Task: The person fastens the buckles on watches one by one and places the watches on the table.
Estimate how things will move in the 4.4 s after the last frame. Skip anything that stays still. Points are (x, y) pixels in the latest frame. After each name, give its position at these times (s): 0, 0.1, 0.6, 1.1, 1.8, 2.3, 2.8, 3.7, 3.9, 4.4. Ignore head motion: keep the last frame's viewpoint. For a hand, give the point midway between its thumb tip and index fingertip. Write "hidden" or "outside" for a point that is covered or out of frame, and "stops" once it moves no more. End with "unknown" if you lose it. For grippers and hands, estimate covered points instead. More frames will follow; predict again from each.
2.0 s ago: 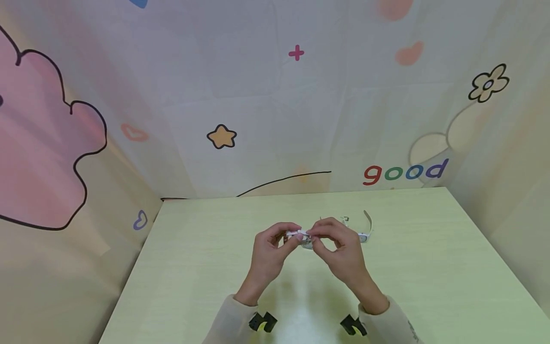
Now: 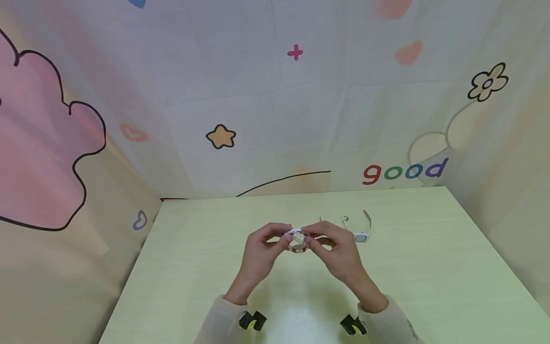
white watch with rose-gold case: (297, 242) (294, 242) (275, 238) (263, 235) (256, 240) (253, 245) stops
left hand: (295, 230) (293, 229) (274, 226) (262, 226) (254, 231) (252, 236) (251, 237) (259, 223) (264, 221) (284, 216)
right hand: (304, 232) (302, 231) (284, 225) (271, 222) (265, 229) (263, 233) (263, 232) (276, 219) (285, 217) (312, 211)

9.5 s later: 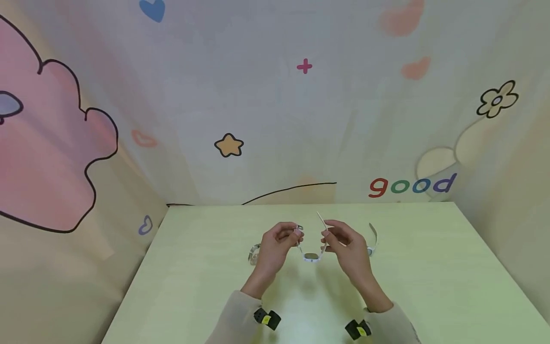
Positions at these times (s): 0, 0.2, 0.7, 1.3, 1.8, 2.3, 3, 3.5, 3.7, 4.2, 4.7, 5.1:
white watch with silver case: (311, 255) (312, 256) (319, 256) (323, 255) (313, 256) (308, 261) (305, 259) (304, 255) (306, 255) (306, 255) (299, 249) (295, 250)
left hand: (301, 225) (303, 226) (301, 227) (300, 224) (304, 228) (304, 230) (304, 231) (303, 232) (306, 235) (307, 237) (305, 239) (309, 244)
right hand: (323, 224) (325, 224) (329, 224) (325, 232) (319, 236) (314, 240) (311, 242) (310, 243) (310, 243) (309, 245) (319, 238) (310, 238)

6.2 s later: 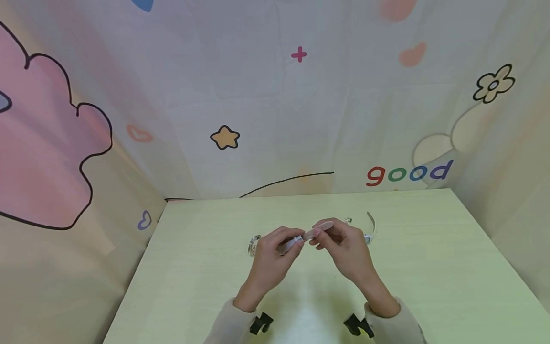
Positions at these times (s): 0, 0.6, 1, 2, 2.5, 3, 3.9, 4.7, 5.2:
white watch with silver case: (299, 241) (305, 239) (306, 239) (306, 240) (297, 249) (297, 253) (304, 252) stops
right hand: (314, 229) (314, 231) (312, 233) (310, 235) (308, 237) (306, 238) (310, 237) (312, 234) (313, 233)

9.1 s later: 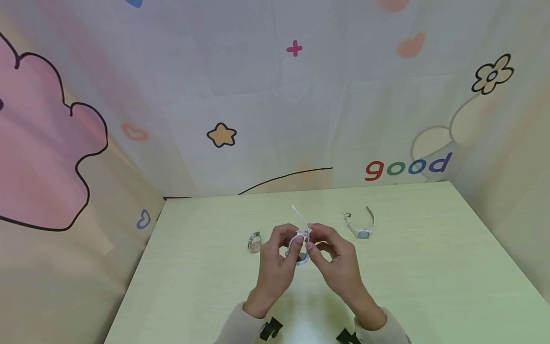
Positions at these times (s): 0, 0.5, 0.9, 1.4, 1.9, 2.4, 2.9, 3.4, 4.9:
left hand: (303, 231) (304, 233) (305, 233) (307, 233) (311, 238) (311, 239) (307, 237) (307, 238) (308, 234)

